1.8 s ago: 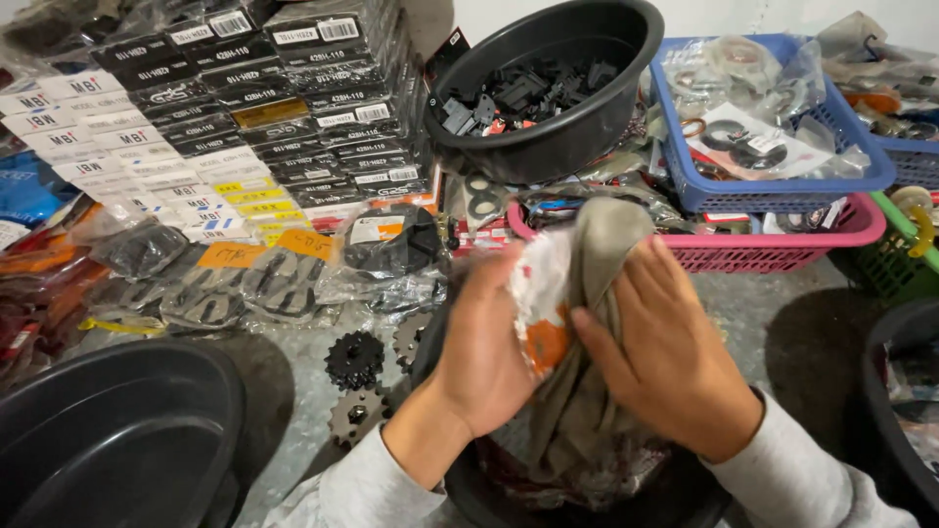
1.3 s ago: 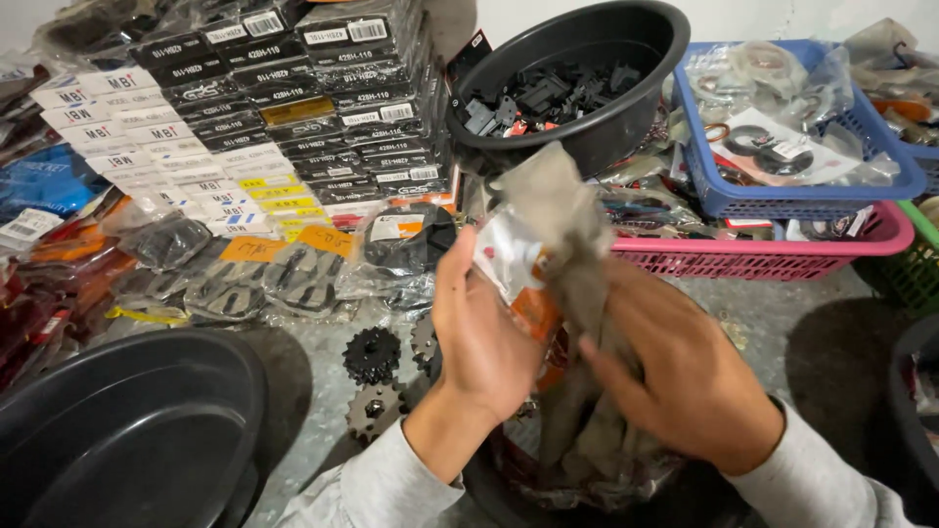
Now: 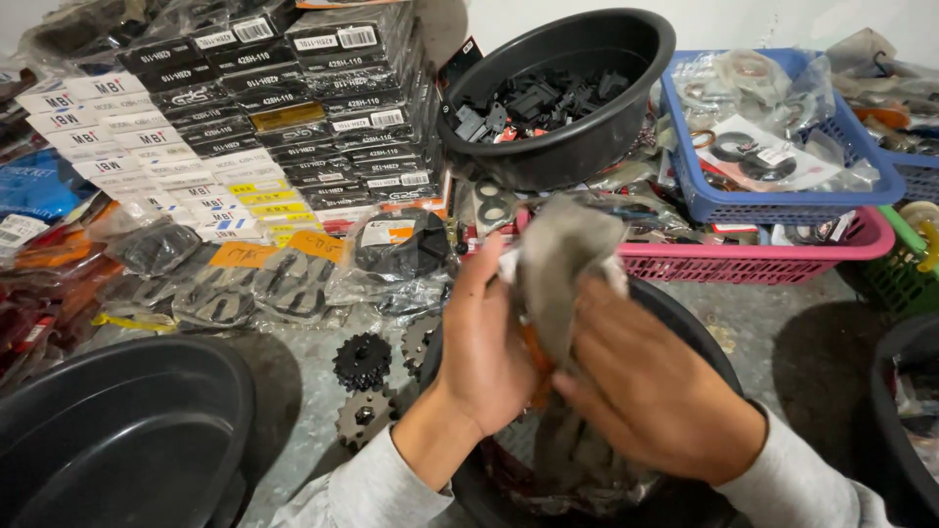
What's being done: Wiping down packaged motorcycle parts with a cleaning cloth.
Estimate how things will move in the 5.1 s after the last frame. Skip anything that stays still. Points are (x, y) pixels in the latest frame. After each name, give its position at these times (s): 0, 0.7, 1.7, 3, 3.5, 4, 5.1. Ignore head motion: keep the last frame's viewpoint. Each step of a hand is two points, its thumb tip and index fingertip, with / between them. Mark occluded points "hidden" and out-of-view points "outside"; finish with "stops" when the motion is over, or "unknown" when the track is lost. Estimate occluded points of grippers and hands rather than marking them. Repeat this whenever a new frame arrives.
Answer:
grey-olive cleaning cloth: (565, 293) (593, 329) (624, 365) (550, 338) (586, 306) (627, 305) outside
white and orange parts packet: (525, 301) (539, 274) (564, 289) (536, 257) (569, 247) (562, 358) (674, 402)
left hand: (492, 240)/(579, 236) (472, 242)/(556, 204) (539, 288)/(536, 284) (469, 234)/(535, 236) (520, 239)/(605, 257) (574, 293)/(628, 302) (643, 388)/(710, 337)
right hand: (563, 382)/(563, 344) (564, 349)/(588, 296) (625, 280)/(616, 260) (554, 432)/(544, 402) (554, 400)/(580, 374) (582, 342)/(606, 307) outside

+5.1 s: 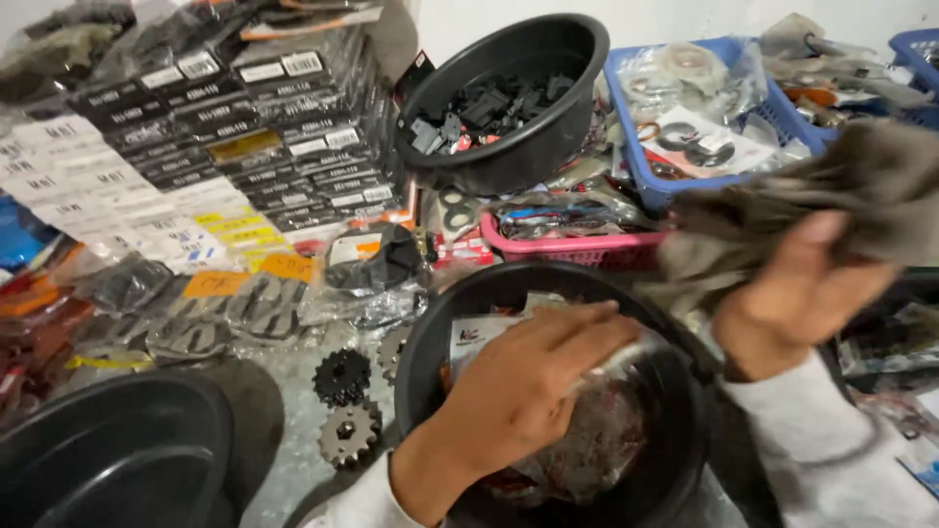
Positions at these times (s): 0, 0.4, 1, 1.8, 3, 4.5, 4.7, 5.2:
grey-olive cleaning cloth: (814, 205) (790, 219) (753, 229) hidden hidden (571, 258) (557, 251) (528, 285)
white and orange parts packet: (609, 389) (607, 421) (608, 400) hidden (551, 394) stops
clear red-printed bag with brass-coloured sprocket: hidden hidden hidden hidden (587, 239) (517, 297) (511, 289) (497, 234)
left hand: (579, 380)/(630, 325) (567, 460)/(618, 415) (588, 468)/(601, 384) (635, 429)/(678, 399) (547, 204)/(544, 221) (506, 251)/(568, 267) (495, 251)/(552, 252) (443, 219)/(521, 215)
right hand: (823, 222)/(892, 171) (788, 235)/(836, 174) (753, 235)/(775, 170) (561, 324)/(547, 297) (625, 236)/(619, 226) (544, 324)/(556, 284) (539, 330)/(546, 305) (537, 365)/(538, 344)

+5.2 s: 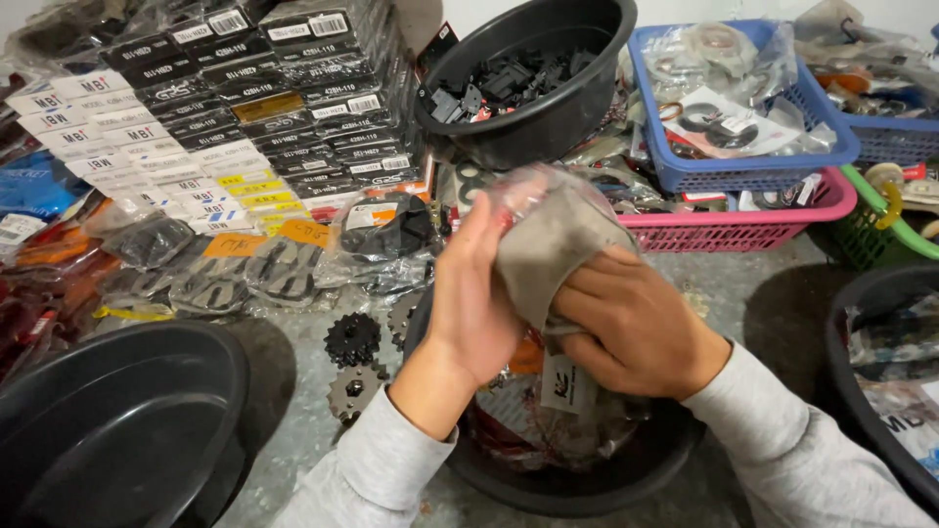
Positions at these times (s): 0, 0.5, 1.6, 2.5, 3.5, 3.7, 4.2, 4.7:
grey-olive cleaning cloth: (555, 252) (606, 220) (603, 242) (602, 227) (641, 261) (643, 290) (619, 268) (575, 246)
clear red-printed bag with brass-coloured sprocket: (528, 198) (557, 243) (559, 232) (545, 209) (559, 222) (560, 225) (587, 254) (560, 182)
left hand: (475, 178)/(553, 181) (576, 168)/(627, 188) (539, 177)/(623, 200) (516, 179)/(591, 162) (539, 240)/(561, 168) (536, 246)/(555, 186) (525, 195)/(578, 213) (541, 195)/(595, 194)
right hand: (558, 332)/(560, 312) (568, 282)/(602, 261) (557, 295)/(583, 259) (567, 298)/(585, 241) (663, 206)/(641, 189) (644, 227)/(633, 220) (569, 271)/(612, 287) (563, 313)/(581, 284)

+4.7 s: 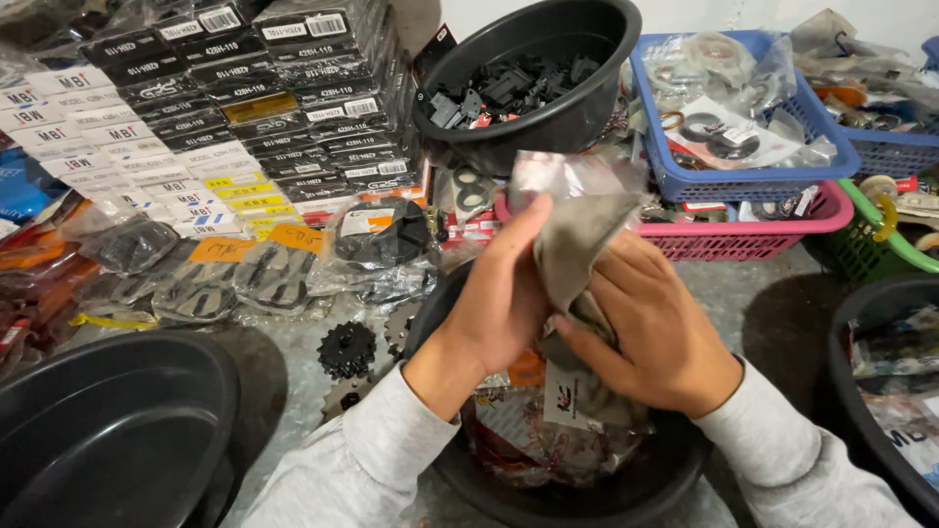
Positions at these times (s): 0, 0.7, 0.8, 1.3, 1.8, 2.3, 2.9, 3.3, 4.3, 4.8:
grey-olive cleaning cloth: (580, 257) (576, 264) (601, 249) (584, 255) (620, 269) (596, 248) (580, 255) (608, 258) (587, 267) (603, 263)
clear red-printed bag with brass-coloured sprocket: (565, 191) (548, 201) (546, 201) (566, 210) (555, 228) (550, 238) (549, 223) (546, 240) (519, 212) (540, 293)
left hand: (545, 204)/(601, 203) (499, 190)/(582, 191) (493, 188)/(575, 190) (536, 199)/(622, 225) (538, 222)/(588, 190) (546, 207)/(620, 209) (532, 190)/(615, 217) (489, 182)/(590, 169) (470, 204)/(497, 126) (559, 243)/(600, 181)
right hand: (567, 326)/(585, 296) (580, 340)/(588, 324) (592, 314)/(612, 311) (558, 344)/(591, 322) (601, 273)/(607, 219) (559, 328)/(574, 289) (557, 350)/(583, 332) (576, 292)/(603, 276) (558, 309)/(572, 261) (556, 301)/(587, 285)

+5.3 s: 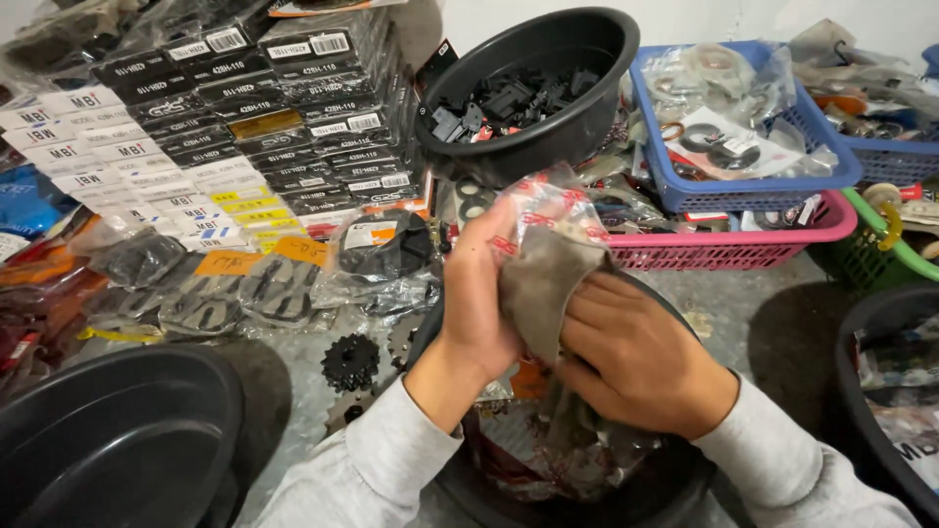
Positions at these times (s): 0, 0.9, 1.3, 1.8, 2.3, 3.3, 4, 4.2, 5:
grey-olive cleaning cloth: (547, 293) (579, 275) (603, 259) (598, 259) (611, 236) (705, 215) (683, 230) (674, 225) (721, 205)
clear red-printed bag with brass-coloured sprocket: (546, 217) (540, 246) (536, 244) (527, 243) (554, 314) (585, 325) (536, 407) (532, 407) (513, 410)
left hand: (507, 200)/(576, 200) (516, 219)/(578, 193) (491, 210)/(556, 178) (465, 213)/(528, 159) (574, 250)/(598, 216) (585, 331)/(637, 273) (557, 473)/(541, 431) (708, 482)/(719, 459) outside
right hand: (557, 363)/(557, 341) (547, 351)/(565, 286) (602, 319)/(602, 290) (584, 328)/(587, 281) (575, 344)/(585, 290) (696, 254)/(703, 197) (684, 250)/(698, 204) (678, 249)/(706, 187) (720, 236)/(740, 196)

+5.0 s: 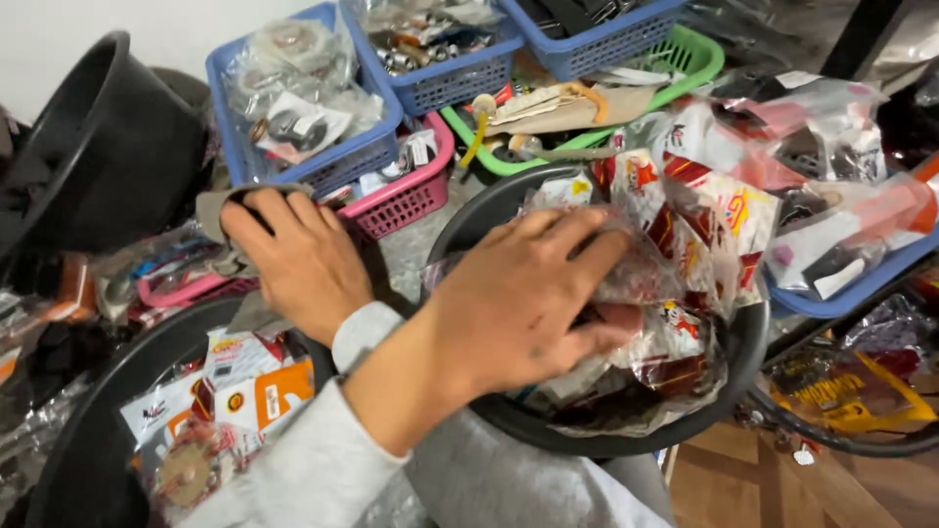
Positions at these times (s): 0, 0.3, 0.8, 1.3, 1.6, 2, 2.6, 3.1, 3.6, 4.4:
grey-olive cleaning cloth: (227, 227) (213, 239) (212, 244) (37, 362) (34, 386) (34, 387) (41, 436) (51, 371) (33, 429) (42, 374)
clear red-printed bag with grey sprocket: (634, 271) (540, 268) (126, 371) (81, 386) (29, 448) outside outside outside outside outside
left hand: (637, 330)/(617, 237) (467, 287)/(507, 245) (67, 377)/(92, 342) (3, 357)/(106, 330) outside/(62, 352) outside outside outside outside outside/(14, 350)
right hand: (264, 250)/(232, 215) (255, 251)/(224, 223) (240, 274)/(200, 230) (90, 429)/(61, 415) (74, 470)/(65, 441) (69, 477)/(73, 448) (103, 512)/(90, 494) (74, 443)/(79, 423) (74, 506)/(82, 477) (66, 460)/(80, 434)

